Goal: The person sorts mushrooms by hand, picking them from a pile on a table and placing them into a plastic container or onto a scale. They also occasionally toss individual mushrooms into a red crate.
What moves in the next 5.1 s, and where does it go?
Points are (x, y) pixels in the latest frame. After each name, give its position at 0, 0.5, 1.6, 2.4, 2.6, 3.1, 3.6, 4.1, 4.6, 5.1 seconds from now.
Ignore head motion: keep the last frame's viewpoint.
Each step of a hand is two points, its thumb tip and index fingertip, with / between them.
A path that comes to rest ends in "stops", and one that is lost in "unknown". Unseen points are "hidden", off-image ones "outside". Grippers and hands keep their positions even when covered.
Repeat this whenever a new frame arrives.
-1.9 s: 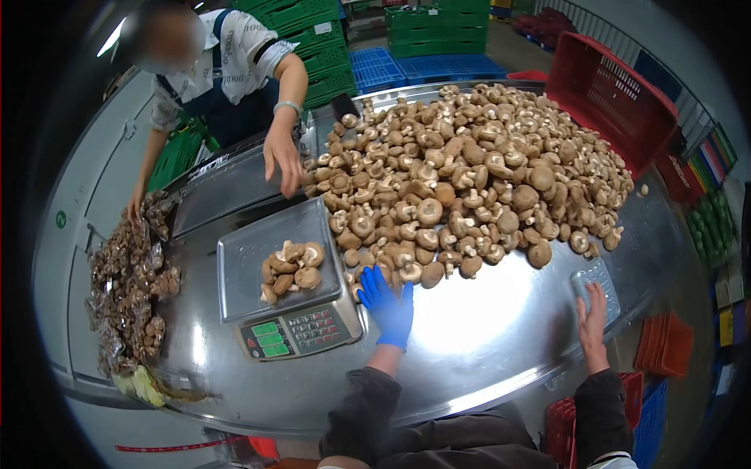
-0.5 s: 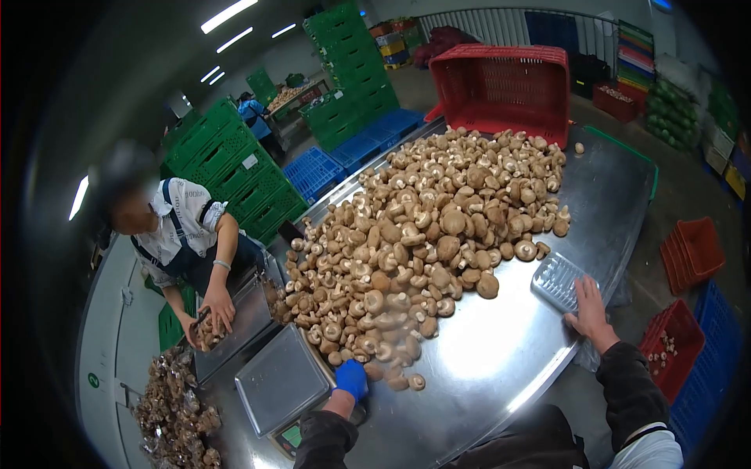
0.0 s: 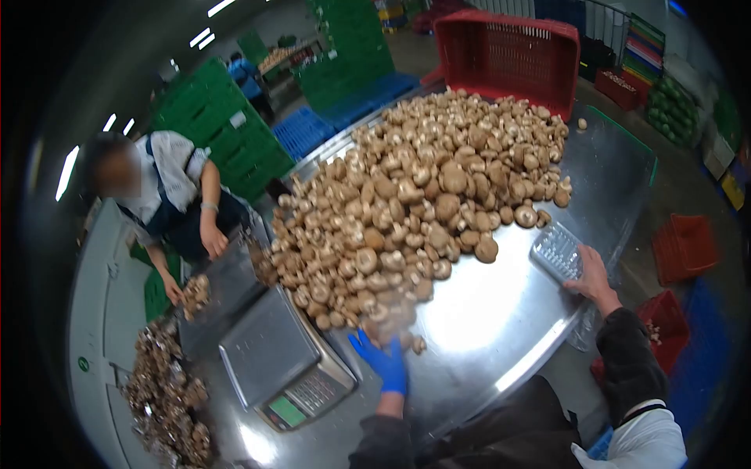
clear plastic mushroom tray: (559, 254) (480, 340) (388, 304) (355, 323) (308, 335) (270, 356) stops
left hand: (396, 338)/(359, 329) (404, 345)/(367, 324) (375, 322)/(371, 314) (343, 361)/(333, 343) (298, 371)/(290, 354) (270, 384)/(266, 373) (242, 377)/(227, 362) (256, 366)/(249, 353) (299, 370)/(282, 346) (344, 392)/(322, 372)
right hand: (567, 286)/(581, 245) (511, 333)/(510, 297) (425, 302)/(420, 294) (399, 319)/(397, 305) (346, 327)/(346, 311) (303, 349)/(297, 324) (354, 371)/(342, 361) (365, 380)/(356, 376) (421, 348)/(414, 339) (566, 281)/(581, 246)

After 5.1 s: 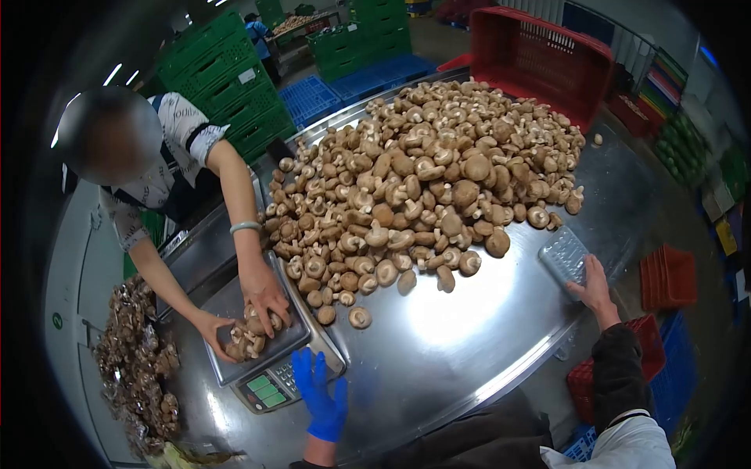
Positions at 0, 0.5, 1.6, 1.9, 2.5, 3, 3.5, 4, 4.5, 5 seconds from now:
clear plastic mushroom tray: hidden (567, 257) (454, 328) (451, 322) (435, 341) (510, 359) (504, 330) (445, 249) (447, 258) (380, 285)
pale shiitake mushroom: hidden hidden hidden (402, 177) (375, 166) (658, 314) hidden hidden hidden hidden
left hand: (339, 379)/(317, 356) (442, 362)/(433, 335) (412, 329)/(415, 325) (405, 337)/(407, 331) (391, 348)/(392, 342) (466, 355)/(466, 348) (470, 342)/(467, 334) (418, 262)/(418, 261) (424, 285)/(416, 272) (359, 325)/(344, 301)
right hand: (570, 288)/(589, 255) (571, 286)/(590, 254) (493, 312)/(490, 300) (401, 189)/(401, 169) (379, 168)/(385, 177) (654, 318)/(641, 315) (532, 319)/(527, 305) (477, 250)/(470, 246) (480, 262)/(478, 251) (422, 280)/(417, 266)

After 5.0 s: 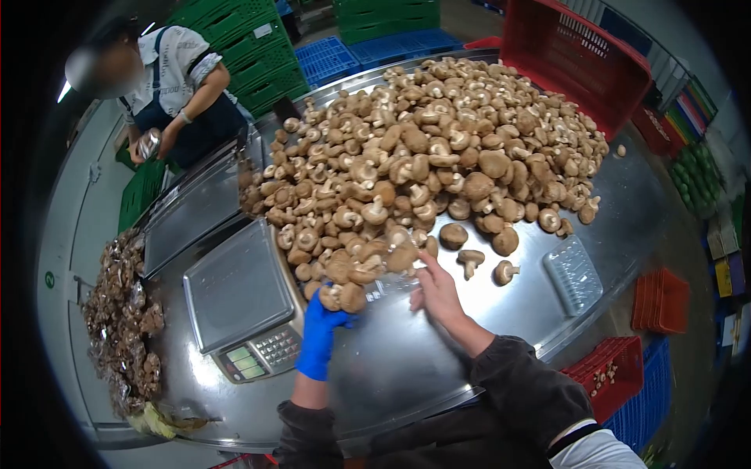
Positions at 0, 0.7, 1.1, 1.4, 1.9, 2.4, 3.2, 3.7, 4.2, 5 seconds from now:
clear plastic mushroom tray: (373, 272) (252, 291) (169, 220) stops
clear plastic mushroom tray: hidden hidden hidden hidden hidden (570, 274) (439, 363) (449, 295) (417, 230) (316, 280)
brown shiitake mushroom: hidden hidden (338, 278) (248, 306) (249, 304) (249, 304) hidden hidden hidden hidden
left hand: (346, 311)/(333, 282) (235, 324)/(226, 305) (230, 332)/(219, 310) (221, 338)/(211, 318) (302, 369)/(301, 360) (373, 366)/(370, 356) (419, 350)/(421, 341) (419, 313)/(424, 307) (388, 251)/(389, 246) (289, 310)/(287, 298)
right hand: (419, 272)/(416, 255) (338, 269)/(336, 245) (347, 294)/(332, 277) (261, 312)/(243, 303) (503, 262)/(513, 234) (569, 293)/(590, 264) (477, 343)/(446, 358) (480, 293)/(477, 280) (452, 225)/(449, 221) (357, 267)/(355, 252)

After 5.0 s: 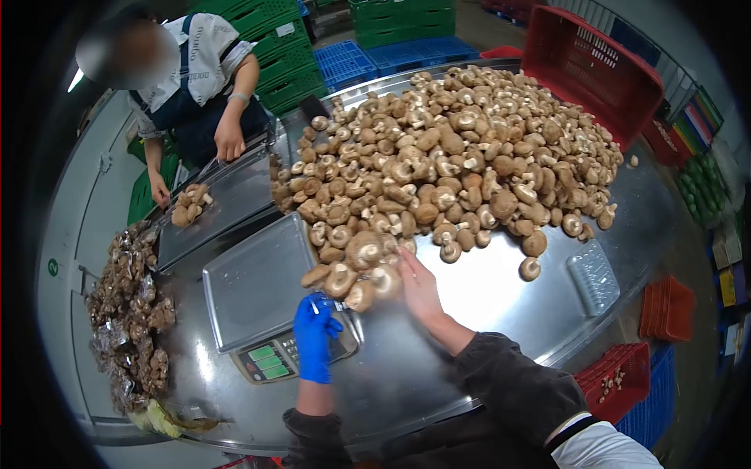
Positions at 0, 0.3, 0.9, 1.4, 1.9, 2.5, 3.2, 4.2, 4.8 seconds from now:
clear plastic mushroom tray: (358, 276) (286, 286) (277, 289) stops
clear plastic mushroom tray: hidden hidden hidden hidden hidden (592, 272) (533, 332) (515, 230) (508, 267)
brown shiitake mushroom: hidden hidden (372, 302) (264, 349) (397, 349) (421, 283) stops
left hand: (327, 306)/(323, 294) (268, 314)/(265, 302) (273, 336)/(270, 325) (262, 354)/(265, 337) (384, 345)/(394, 338) (409, 317)/(398, 307) (512, 324)/(504, 295) (497, 236)/(490, 228) (480, 272)/(479, 261)
right hand: (403, 263)/(398, 248) (325, 274)/(325, 260) (374, 317)/(367, 294) (339, 355)/(330, 326) (453, 309)/(452, 297) (591, 306)/(615, 275) (554, 352)/(549, 326) (546, 229)/(544, 225) (539, 275)/(540, 257)

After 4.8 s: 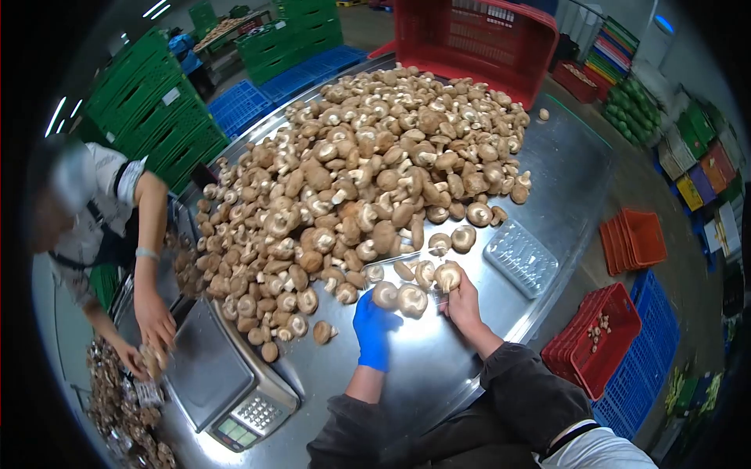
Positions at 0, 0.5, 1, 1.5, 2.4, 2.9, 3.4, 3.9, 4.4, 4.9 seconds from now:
clear plastic mushroom tray: (411, 287) (266, 347) (213, 369) stops
clear plastic mushroom tray: hidden hidden hidden hidden hidden hidden hidden hidden (514, 256) (414, 375)
left hand: (380, 303)/(377, 291) (248, 374)/(239, 358) (210, 396)/(200, 386) (320, 352)/(304, 331) (190, 365)/(183, 357) (164, 390)/(162, 374) (195, 383)/(176, 368) (286, 421)/(278, 406) (395, 404)/(388, 384) (377, 369)/(373, 357)
right hand: (448, 285)/(445, 265) (294, 352)/(288, 306) (227, 360)/(227, 328) (394, 261)/(374, 238) (205, 385)/(182, 364) (227, 372)/(211, 342) (251, 375)/(232, 349) (529, 278)/(549, 248) (520, 286)/(542, 249) (455, 346)/(434, 357)

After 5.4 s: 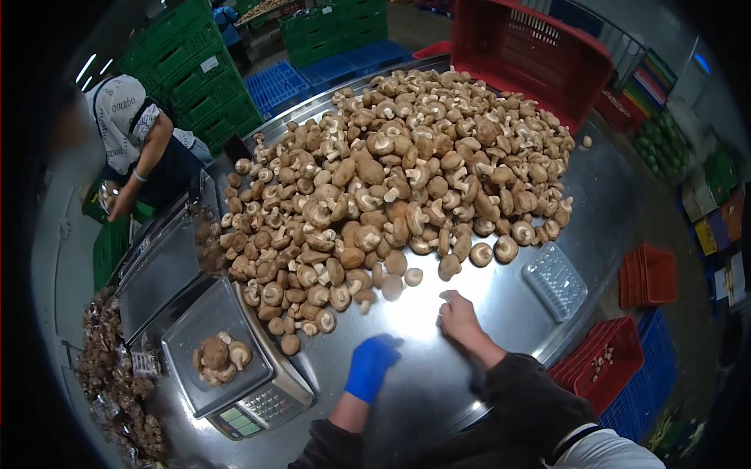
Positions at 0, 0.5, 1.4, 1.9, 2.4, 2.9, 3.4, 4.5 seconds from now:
clear plastic mushroom tray: (413, 318) (373, 263) (390, 333) (298, 352) (223, 358) stops
left hand: (391, 349)/(391, 337) (348, 294)/(347, 286) (365, 364)/(354, 348) (283, 388)/(275, 377) (220, 386)/(216, 380) (180, 379)/(169, 367) (212, 366)/(190, 352) (299, 307)/(259, 295)
right hand: (446, 305)/(443, 296) (408, 259)/(405, 256) (433, 321)/(425, 312) (343, 336)/(336, 321) (252, 344)/(245, 326) (246, 357)/(235, 330) (223, 371)/(206, 343) (382, 332)/(378, 317)

